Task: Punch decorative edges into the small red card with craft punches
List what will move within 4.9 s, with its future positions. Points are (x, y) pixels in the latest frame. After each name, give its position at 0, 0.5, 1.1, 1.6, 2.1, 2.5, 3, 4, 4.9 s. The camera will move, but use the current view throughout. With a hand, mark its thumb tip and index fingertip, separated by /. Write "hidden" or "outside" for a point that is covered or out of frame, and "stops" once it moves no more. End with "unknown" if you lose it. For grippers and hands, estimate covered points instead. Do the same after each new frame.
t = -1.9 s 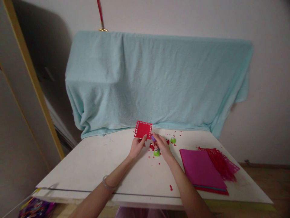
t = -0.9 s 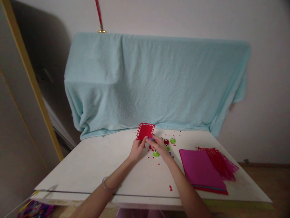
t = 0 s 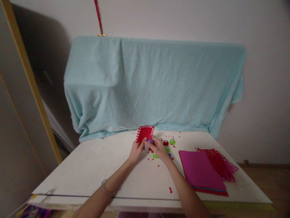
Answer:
purple craft punch: (150, 142) (151, 142) (151, 142) (155, 138) (156, 138) (156, 137) (157, 137) (163, 134) (164, 134)
left hand: (146, 139)/(146, 148) (146, 139)/(147, 147) (145, 139)/(146, 148) (143, 137)/(143, 147) (143, 137)/(143, 147) (143, 137)/(144, 147) (141, 136)/(142, 144) (152, 141)/(152, 147) (149, 139)/(150, 143)
right hand: (147, 143)/(148, 144) (148, 143)/(148, 144) (147, 142)/(148, 144) (157, 134)/(153, 141) (159, 133)/(153, 140) (158, 133)/(155, 137) (159, 132)/(156, 136) (167, 130)/(162, 132) (169, 130)/(162, 132)

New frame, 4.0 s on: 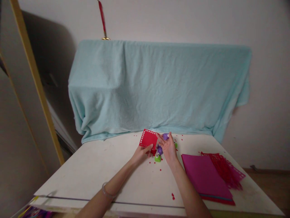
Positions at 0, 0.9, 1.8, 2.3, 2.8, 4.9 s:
purple craft punch: (165, 137) (166, 137) (166, 137) (160, 139) (159, 140) (153, 141)
left hand: (154, 144)/(154, 151) (151, 142)/(152, 147) (152, 142)/(152, 149) (152, 142)/(151, 153) (151, 143)/(151, 152) (147, 141)/(146, 148)
right hand: (170, 133)/(164, 135) (171, 133)/(165, 135) (170, 133)/(162, 134) (163, 135)/(161, 140) (162, 136)/(159, 143) (151, 143)/(152, 141)

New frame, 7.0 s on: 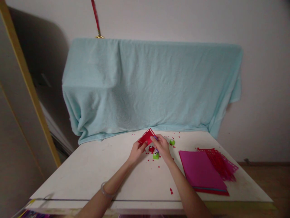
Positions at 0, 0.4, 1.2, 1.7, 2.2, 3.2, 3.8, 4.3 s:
small red card with punched edges: (148, 137) (147, 137) (146, 136) (146, 135) (147, 136) (148, 137) (145, 135) (141, 134)
left hand: (147, 142)/(147, 148) (147, 142)/(147, 148) (148, 141)/(147, 147) (147, 141)/(146, 148) (147, 140)/(146, 147) (148, 141)/(147, 147) (145, 140)/(145, 147) (142, 138)/(143, 145)
right hand: (153, 138)/(153, 138) (153, 138)/(154, 139) (152, 139)/(153, 139) (150, 140)/(151, 140) (151, 139)/(152, 140) (152, 139)/(154, 141) (149, 141)/(149, 141) (158, 133)/(153, 139)

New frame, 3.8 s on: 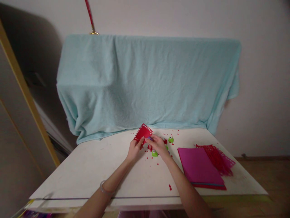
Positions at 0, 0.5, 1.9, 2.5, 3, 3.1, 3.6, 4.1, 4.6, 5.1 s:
left hand: (144, 138)/(144, 145) (141, 136)/(142, 143) (141, 136)/(142, 143) (142, 136)/(142, 143) (144, 137)/(144, 145) (144, 137)/(144, 145) (139, 135)/(144, 144) (141, 136)/(146, 144) (142, 137)/(144, 142) (140, 135)/(140, 131)
right hand: (147, 139)/(148, 139) (156, 131)/(152, 137) (155, 132)/(150, 139) (153, 134)/(150, 137) (152, 134)/(149, 135) (152, 134)/(149, 135) (154, 133)/(151, 134) (154, 133)/(152, 134) (156, 132)/(153, 133) (156, 132)/(154, 133)

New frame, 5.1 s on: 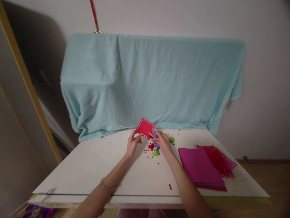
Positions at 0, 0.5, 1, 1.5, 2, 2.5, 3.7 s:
left hand: (142, 134)/(141, 130) (141, 134)/(142, 136) (137, 133)/(141, 138) (137, 133)/(143, 138) (137, 133)/(144, 140) (142, 135)/(144, 143) (142, 135)/(143, 140)

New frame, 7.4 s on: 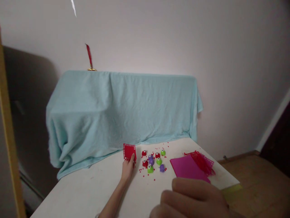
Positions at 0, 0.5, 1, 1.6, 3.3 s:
small red card with punched edges: hidden (130, 152) (130, 152) (132, 151) (138, 151)

